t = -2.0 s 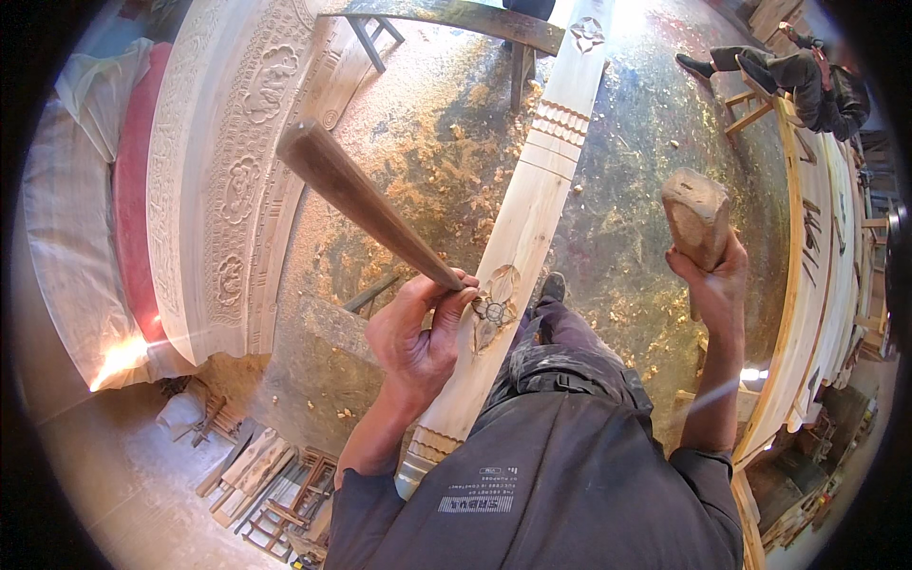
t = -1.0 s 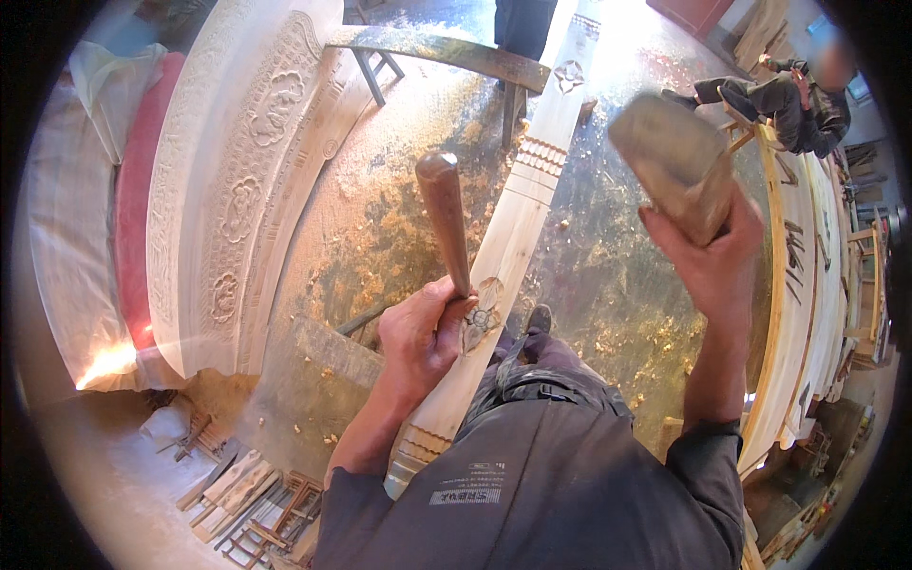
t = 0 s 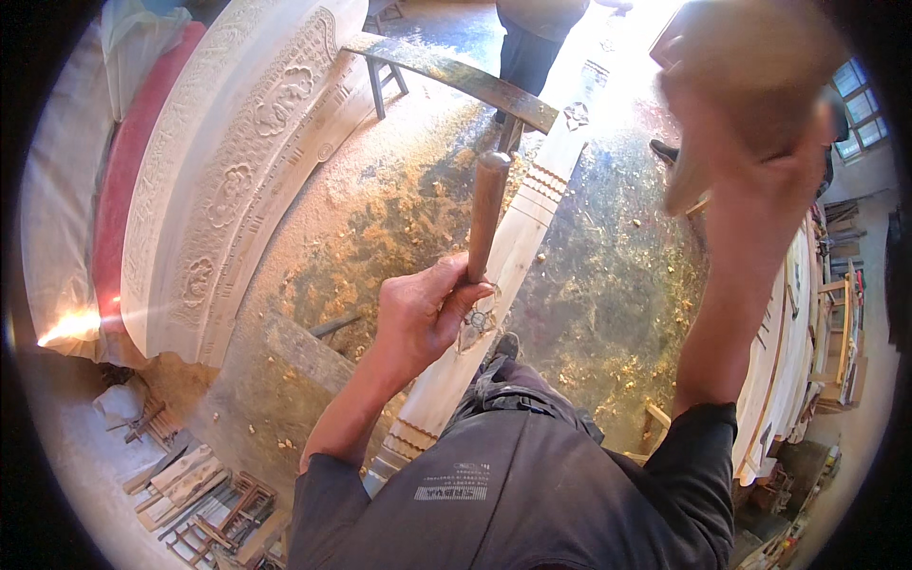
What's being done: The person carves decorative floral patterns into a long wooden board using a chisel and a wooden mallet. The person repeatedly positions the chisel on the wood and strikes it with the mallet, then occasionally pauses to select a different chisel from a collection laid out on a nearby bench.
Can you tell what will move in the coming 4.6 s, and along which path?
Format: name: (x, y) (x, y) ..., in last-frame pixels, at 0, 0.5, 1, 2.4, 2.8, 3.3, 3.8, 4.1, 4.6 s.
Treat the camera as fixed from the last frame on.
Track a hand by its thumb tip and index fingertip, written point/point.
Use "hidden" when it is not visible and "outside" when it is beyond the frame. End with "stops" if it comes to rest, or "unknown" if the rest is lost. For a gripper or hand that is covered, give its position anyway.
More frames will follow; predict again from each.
wooden-handled carving chisel: (483, 231) (476, 235) (477, 239) (384, 216) (341, 232) (351, 241) (394, 246) (417, 247) (388, 224)
wooden mallet: (744, 85) (705, 97) (563, 77) (671, 144) (603, 330) (595, 384) (588, 385) stops
left hand: (477, 288)/(477, 271) (477, 287)/(476, 274) (479, 285)/(477, 274) (427, 255)/(427, 242) (415, 266)/(406, 251) (423, 276)/(412, 254) (451, 288)/(442, 261) (471, 297)/(469, 269) (442, 279)/(443, 250)
right hand: (681, 96)/(714, 48) (612, 125)/(653, 57) (612, 101)/(600, 54) (634, 184)/(660, 149) (589, 341)/(597, 336) (583, 395)/(590, 391) (577, 398)/(583, 395) stops

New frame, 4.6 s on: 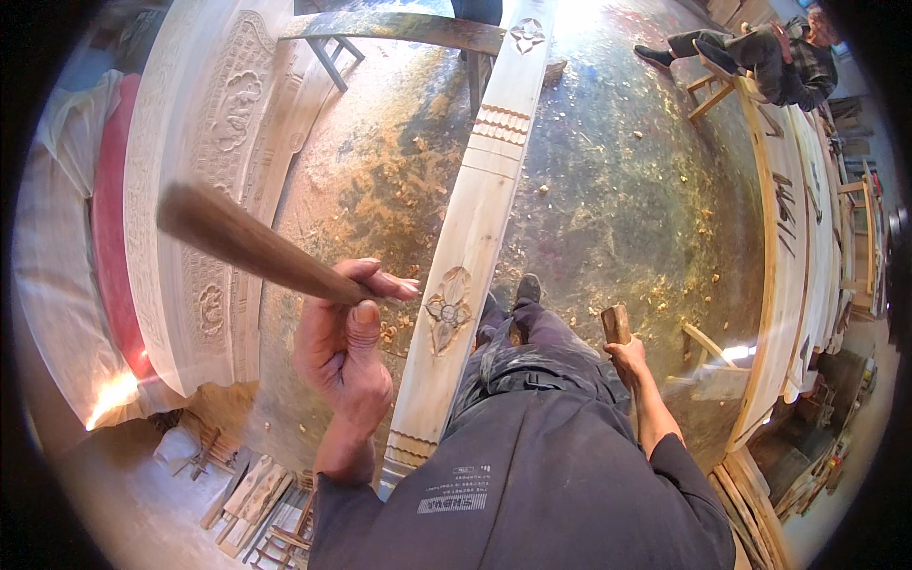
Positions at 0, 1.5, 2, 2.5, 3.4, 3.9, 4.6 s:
wooden-handled carving chisel: (285, 261) (332, 305) (362, 270) (492, 178) (442, 179) (446, 189) (487, 224)
wooden mallet: (616, 329) (612, 328) (611, 330) (611, 329) (611, 332) (610, 330) (720, 157)
left hand: (363, 306)/(365, 262) (431, 322)/(405, 297) (449, 305)/(427, 285) (484, 273)/(476, 230) (475, 281)/(458, 242) (473, 285)/(459, 245) (481, 300)/(472, 270)
right hand: (607, 347)/(614, 343) (603, 350)/(611, 341) (604, 352)/(610, 344) (604, 352)/(611, 345) (603, 351)/(611, 344) (603, 352)/(611, 344) (679, 191)/(708, 167)

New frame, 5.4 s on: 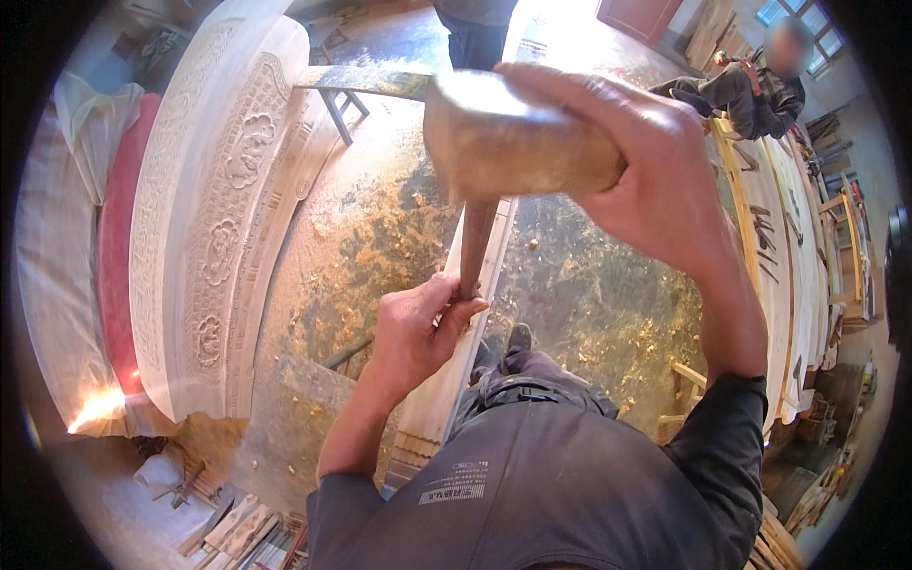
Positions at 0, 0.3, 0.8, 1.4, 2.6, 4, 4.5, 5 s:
wooden-handled carving chisel: (473, 245) (451, 239) (447, 234) (357, 228) (448, 229) (470, 225) (475, 227) (459, 222)
wooden mallet: (524, 140) (491, 130) (612, 74) (623, 100) (610, 116) (639, 73) (522, 127) (582, 73)
left hand: (478, 303)/(471, 285) (465, 296)/(460, 284) (465, 285)/(461, 275) (420, 269)/(412, 254) (473, 292)/(463, 270) (470, 302)/(462, 283) (477, 287)/(471, 275) (475, 288)/(467, 266)
right hand: (558, 155)/(529, 65) (540, 126)/(491, 73) (548, 76)/(521, 24) (581, 142)/(606, 99) (577, 164)/(600, 117) (588, 65)/outside (545, 138)/(535, 81) (577, 111)/(599, 51)

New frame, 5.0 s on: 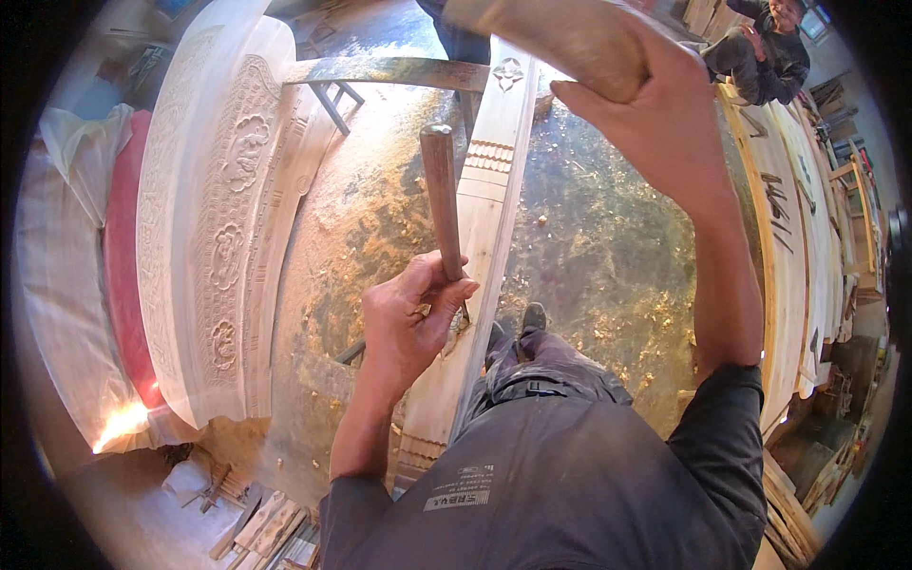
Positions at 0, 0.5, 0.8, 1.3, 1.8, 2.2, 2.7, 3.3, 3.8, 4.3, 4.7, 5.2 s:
wooden-handled carving chisel: (446, 217) (346, 379) (442, 437) (463, 441) (465, 441) (470, 443) (387, 392) (404, 329) (420, 329) (401, 317) (393, 322) (354, 330)
wooden mallet: (563, 40) (662, 174) (657, 208) (648, 208) (642, 209) (636, 212) (537, 258) (592, 310) (434, 404) (373, 378) (350, 367) (461, 150)
left hand: (469, 285)/(459, 263) (413, 347)/(396, 332) (464, 384)/(457, 377) (471, 394)/(464, 390) (473, 395)/(467, 387) (476, 394)/(470, 386) (452, 352)/(442, 337) (451, 331)/(456, 330) (445, 335)/(449, 338) (447, 320)/(442, 315) (440, 322)/(438, 320) (415, 328)/(417, 315)
right hand: (562, 84)/(579, 13) (628, 214)/(651, 183) (629, 238)/(643, 215) (621, 241)/(632, 221) (613, 244)/(629, 222) (610, 247)/(624, 217) (563, 250)/(561, 189) (596, 245)/(735, 167) (495, 329)/(465, 308) (418, 286)/(357, 282) (396, 294)/(353, 253) (492, 228)/(497, 80)

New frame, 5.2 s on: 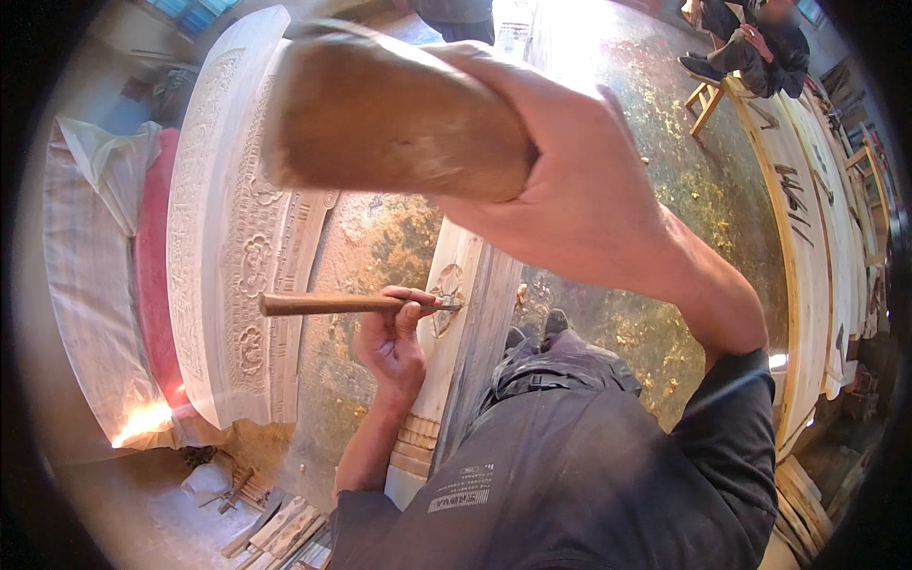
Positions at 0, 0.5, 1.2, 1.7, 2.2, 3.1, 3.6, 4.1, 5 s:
wooden-handled carving chisel: (356, 304) (431, 427) (460, 407) (460, 406) (462, 407) (355, 350) (373, 330) (298, 329) (310, 302)
wooden mallet: (399, 121) (609, 232) (618, 293) (611, 301) (612, 302) (270, 303) (289, 279) (526, 118) (625, 349)
left hand: (411, 304)/(413, 292) (464, 386)/(445, 365) (478, 374)/(463, 354) (478, 369)/(464, 351) (481, 365)/(463, 349) (426, 319)/(424, 318) (427, 313)/(427, 313) (339, 316)/(342, 301) (354, 299)/(350, 288)
right hand: (432, 179)/(419, 70) (594, 257)/(604, 226) (608, 311)/(617, 299) (602, 323)/(608, 307) (605, 324)/(611, 304) (386, 240)/(357, 209) (359, 193)/(327, 178) (527, 181)/(535, 119) (625, 365)/(630, 353)

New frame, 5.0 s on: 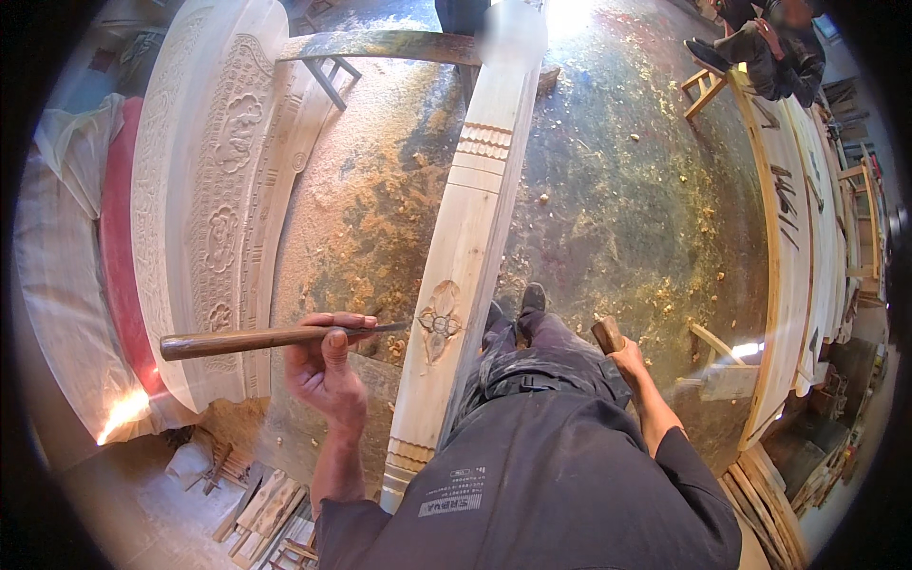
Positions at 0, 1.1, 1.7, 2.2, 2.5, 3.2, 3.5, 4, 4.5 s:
wooden-handled carving chisel: (282, 336) (337, 304) (712, 210) (755, 195) (757, 192) (772, 218) (778, 227) (785, 226) (780, 234)
wooden mallet: (608, 338) (604, 319) (640, 368) (662, 363) (675, 360) (701, 352) (692, 358) (697, 342) (707, 343)
left hand: (334, 332)/(327, 313) (384, 346)/(367, 315) (703, 244)/(705, 238) (742, 200)/(742, 194) (747, 192)/(742, 186) (767, 217)/(763, 211) (773, 225)/(771, 221) (789, 221)/(789, 222) (784, 238)/(783, 240)
right hand: (608, 354)/(613, 341) (604, 340)/(612, 326) (631, 373)/(635, 374) (629, 377)/(624, 387) (642, 376)/(634, 386) (703, 354)/(693, 362) (695, 358)/(688, 371) (701, 335)/(692, 351) (712, 337)/(703, 355)

